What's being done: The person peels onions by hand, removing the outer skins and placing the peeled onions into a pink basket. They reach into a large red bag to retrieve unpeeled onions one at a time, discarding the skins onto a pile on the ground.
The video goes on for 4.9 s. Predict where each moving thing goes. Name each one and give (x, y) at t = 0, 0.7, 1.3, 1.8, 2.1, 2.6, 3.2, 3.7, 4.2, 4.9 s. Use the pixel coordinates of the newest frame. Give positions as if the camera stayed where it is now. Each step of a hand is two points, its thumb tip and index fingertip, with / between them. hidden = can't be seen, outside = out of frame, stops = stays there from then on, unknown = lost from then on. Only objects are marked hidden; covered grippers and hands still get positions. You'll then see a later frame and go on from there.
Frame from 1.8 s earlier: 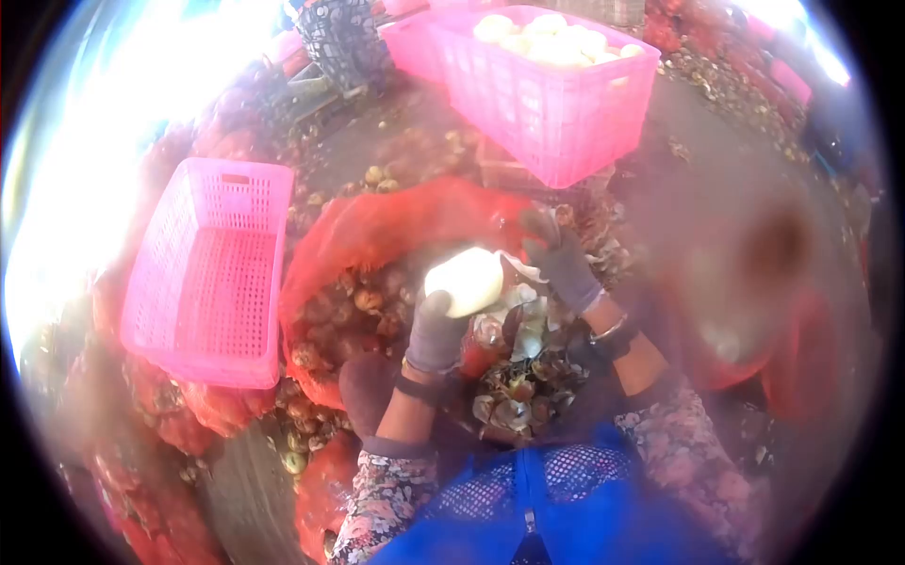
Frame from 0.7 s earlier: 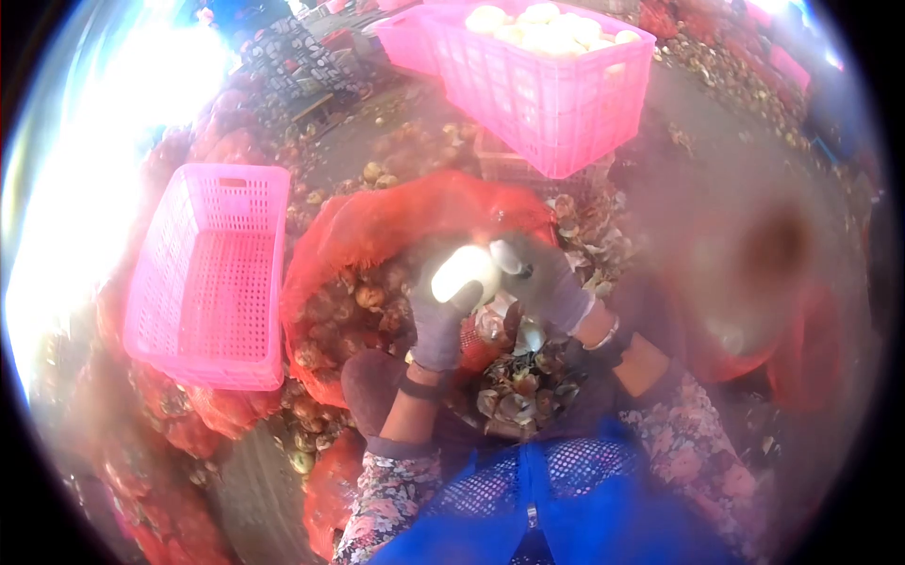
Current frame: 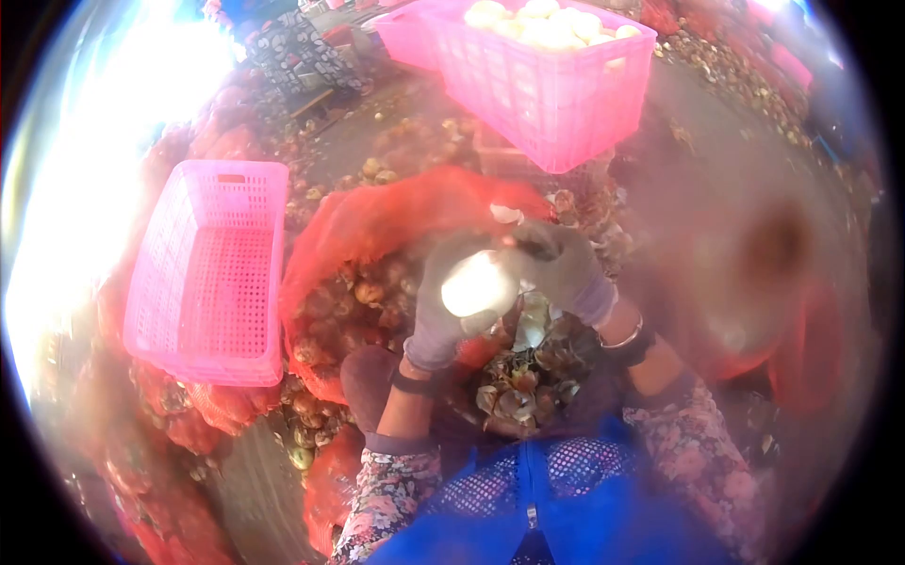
white onion: (478, 285) (680, 232) hidden hidden hidden hidden hidden hidden hidden hidden
large yellow onion: hidden hidden hidden hidden hidden hidden hidden (424, 241) (444, 248) (447, 257)
curved peeling knife: (532, 250) (507, 273) (494, 285) (426, 280) (399, 296) hidden hidden (475, 276) (488, 272) (506, 268)
left hand: (497, 312)/(474, 238) (639, 254)/(591, 163) (347, 240)/(348, 221) (429, 255)/(423, 236) (427, 249)/(421, 229) (454, 240)/(440, 228) (392, 242)/(377, 234) (447, 268)/(394, 214) (447, 274)/(453, 224) (480, 286)/(419, 221)
right hand: (516, 240)/(512, 234) (520, 294)/(507, 278) (505, 299)/(491, 278) (436, 297)/(425, 281) (406, 308)/(398, 293) (377, 328)/(374, 309) (367, 301)/(378, 292) (461, 205)/(436, 247) (504, 270)/(492, 245) (500, 287)/(486, 269)

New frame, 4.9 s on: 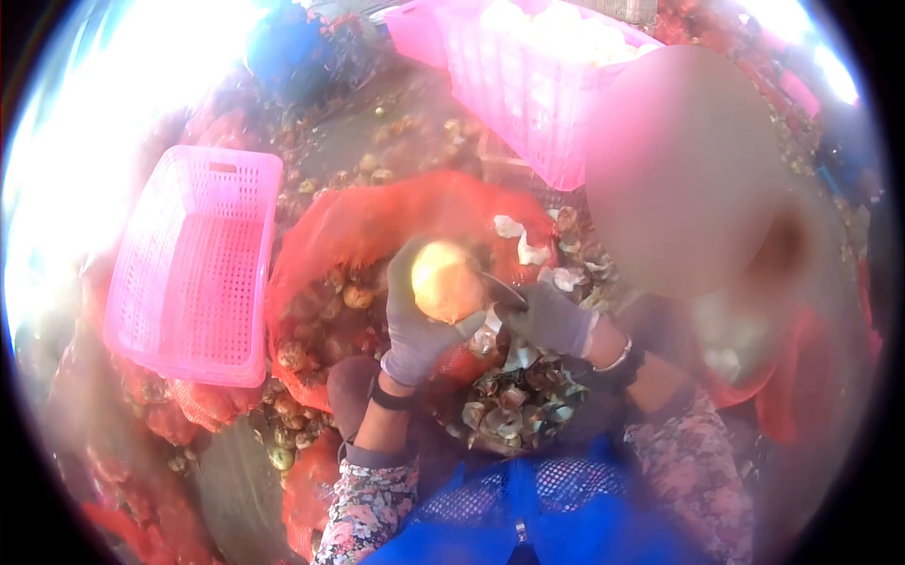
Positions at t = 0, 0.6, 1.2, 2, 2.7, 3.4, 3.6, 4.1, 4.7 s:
large yellow onion: (448, 281) (468, 286) (473, 301) (466, 283) (462, 277) (455, 283) (474, 293) (475, 295) (465, 305)
curved peeling knife: (508, 292) (509, 280) (521, 273) (543, 261) (508, 311) (496, 293) (498, 291) (501, 288) (548, 262)
left hand: (482, 314)/(421, 240) (500, 310)/(447, 252) (420, 292)/(457, 264) (463, 278)/(477, 253) (465, 283)/(451, 244) (479, 302)/(439, 249) (498, 308)/(445, 260) (482, 304)/(469, 261) (435, 325)/(474, 274)
right hand: (500, 313)/(486, 292) (512, 299)/(491, 259) (507, 278)/(484, 248) (517, 257)/(512, 278) (497, 279)/(476, 270) (499, 294)/(492, 257) (493, 312)/(485, 283) (484, 294)/(487, 287) (525, 266)/(518, 289)

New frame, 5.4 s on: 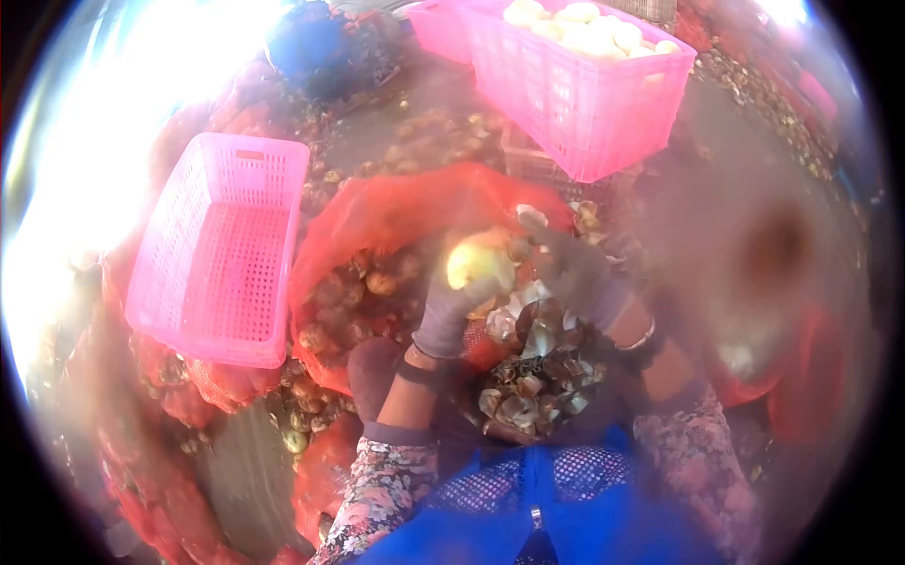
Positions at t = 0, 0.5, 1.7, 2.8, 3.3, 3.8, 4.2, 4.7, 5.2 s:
large yellow onion: (479, 266) (503, 284) (481, 274) (486, 274) (491, 261) (478, 270) (483, 278) (493, 269) (487, 269)
curved peeling knife: (539, 254) hidden hidden (536, 263) (564, 239) (587, 215) (548, 257) (561, 250) (598, 213)
left hand: (492, 281)/(486, 240) (526, 314)/(505, 252) (508, 285)/(459, 233) (513, 296)/(475, 236) (504, 288)/(467, 226) (459, 274)/(490, 244) (496, 298)/(484, 233) (489, 288)/(484, 229) (476, 275)/(497, 238)
right hand: (542, 264)/(527, 222) (527, 278)/(515, 251) (507, 279)/(491, 245) (510, 273)/(504, 232) (544, 246)/(534, 232) (556, 228)/(550, 207) (522, 275)/(510, 248) (537, 255)/(527, 231) (561, 222)/(556, 209)

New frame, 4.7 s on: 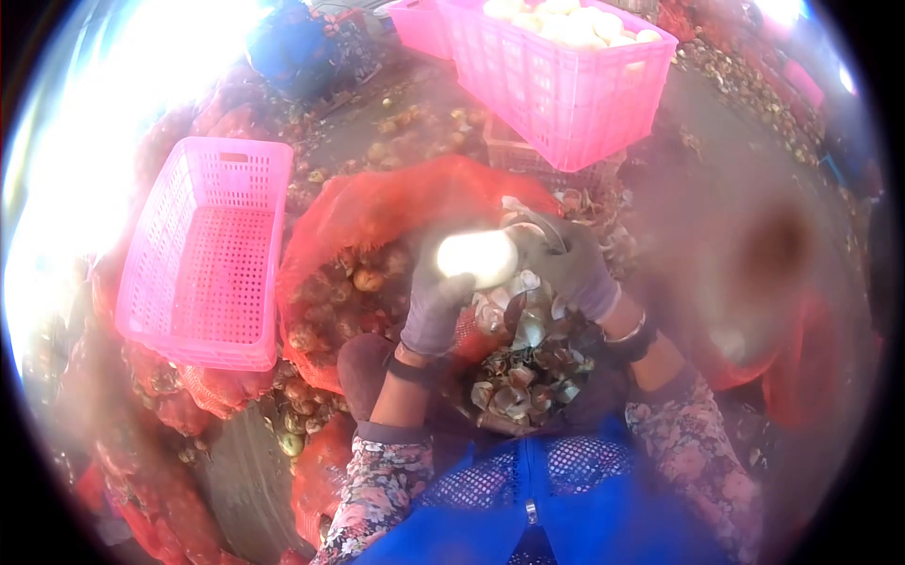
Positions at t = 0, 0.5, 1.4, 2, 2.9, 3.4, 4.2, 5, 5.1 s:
large yellow onion: (477, 258) (470, 259) (475, 258) (463, 248) (503, 257) hidden hidden hidden hidden
curved peeling knife: (544, 237) (580, 199) (578, 200) (577, 200) (531, 312) (621, 236) hidden hidden hidden
left hand: (472, 277)/(466, 219) (459, 264)/(479, 228) (478, 265)/(468, 233) (477, 261)/(483, 235) (468, 262)/(466, 252) (448, 257)/(452, 251) (422, 261)/(423, 256) (424, 287)/(422, 276) (404, 288)/(402, 276)
right hand: (521, 243)/(510, 220) (543, 210)/(538, 197) (506, 275)/(492, 226) (571, 208)/(557, 174) (523, 230)/(495, 253) (632, 189)/(584, 176) (469, 313)/(458, 303) (353, 372)/(348, 362) (360, 376)/(356, 366)

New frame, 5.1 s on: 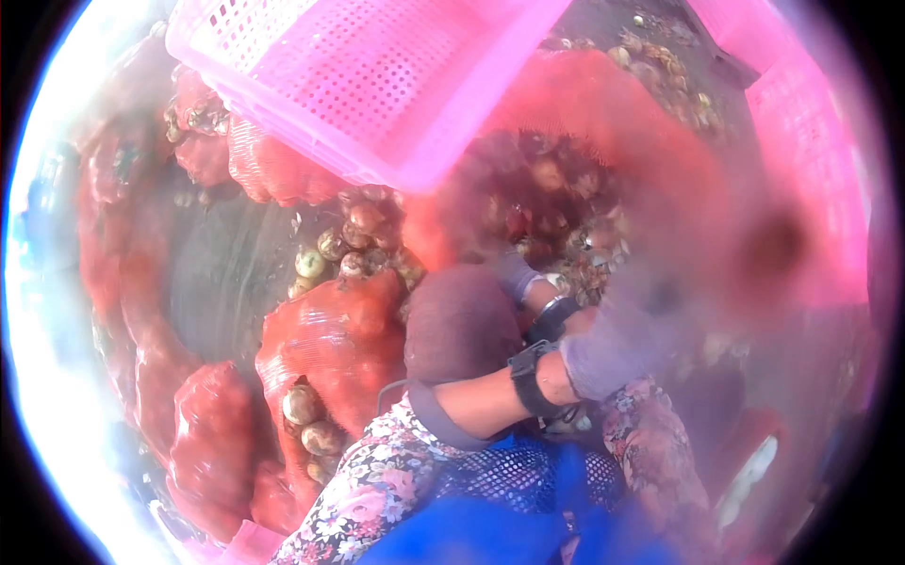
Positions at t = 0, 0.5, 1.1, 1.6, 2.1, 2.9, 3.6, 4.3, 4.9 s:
round yellow-brown onion: hidden hidden hidden hidden hidden (743, 357) (746, 328) stops
curved peeling knife: hidden hidden hidden hidden hidden (730, 406) (737, 346) (722, 328) (730, 335)
left hand: (710, 305)/(710, 281) (621, 244)/(626, 231) (533, 199)/(556, 181) (569, 188)/(578, 172) (585, 178)/(593, 173) (757, 370)/(766, 334) (757, 321)/(769, 296) (758, 333)/(760, 282) (748, 360)/(753, 268)
right hand: (465, 269)/(468, 254) (476, 279)/(482, 270) (527, 250)/(532, 257) (609, 258)/(610, 248) (605, 269)/(615, 248) (777, 335)/(730, 324) (730, 356)/(756, 312) (717, 333)/(724, 296) (717, 351)/(719, 327)

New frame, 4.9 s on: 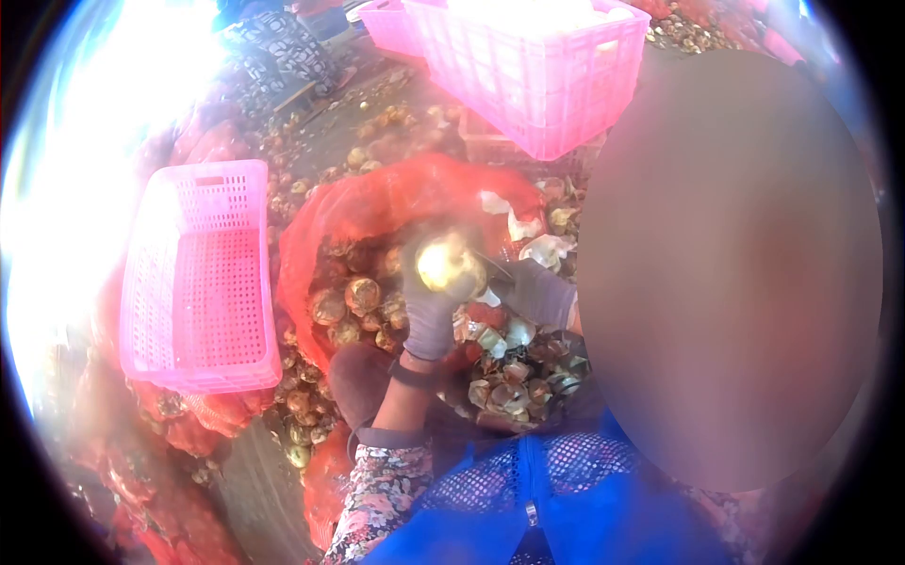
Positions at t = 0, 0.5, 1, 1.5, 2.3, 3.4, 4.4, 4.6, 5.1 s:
round yellow-brown onion: (451, 267) (460, 273) (468, 275) (468, 286) (464, 265) (455, 255) (474, 283) (474, 282) (482, 284)
curved peeling knife: (495, 266) (498, 267) hidden hidden (554, 221) (515, 250) hidden hidden (535, 241)
left hand: (476, 279)/(431, 232) (478, 282)/(450, 240) (465, 280)/(467, 248) (461, 303)/(472, 251) (451, 265)/(468, 240) (482, 281)/(447, 228) (465, 284)/(483, 251) (470, 291)/(484, 252) (476, 304)/(491, 251)
right hand: (494, 285)/(483, 271) (504, 286)/(497, 279) (499, 256)/(495, 251) (499, 279)/(477, 269) (515, 247)/(506, 223) (499, 266)/(486, 246) (485, 260)/(469, 225) (481, 269)/(463, 235) (507, 259)/(493, 236)

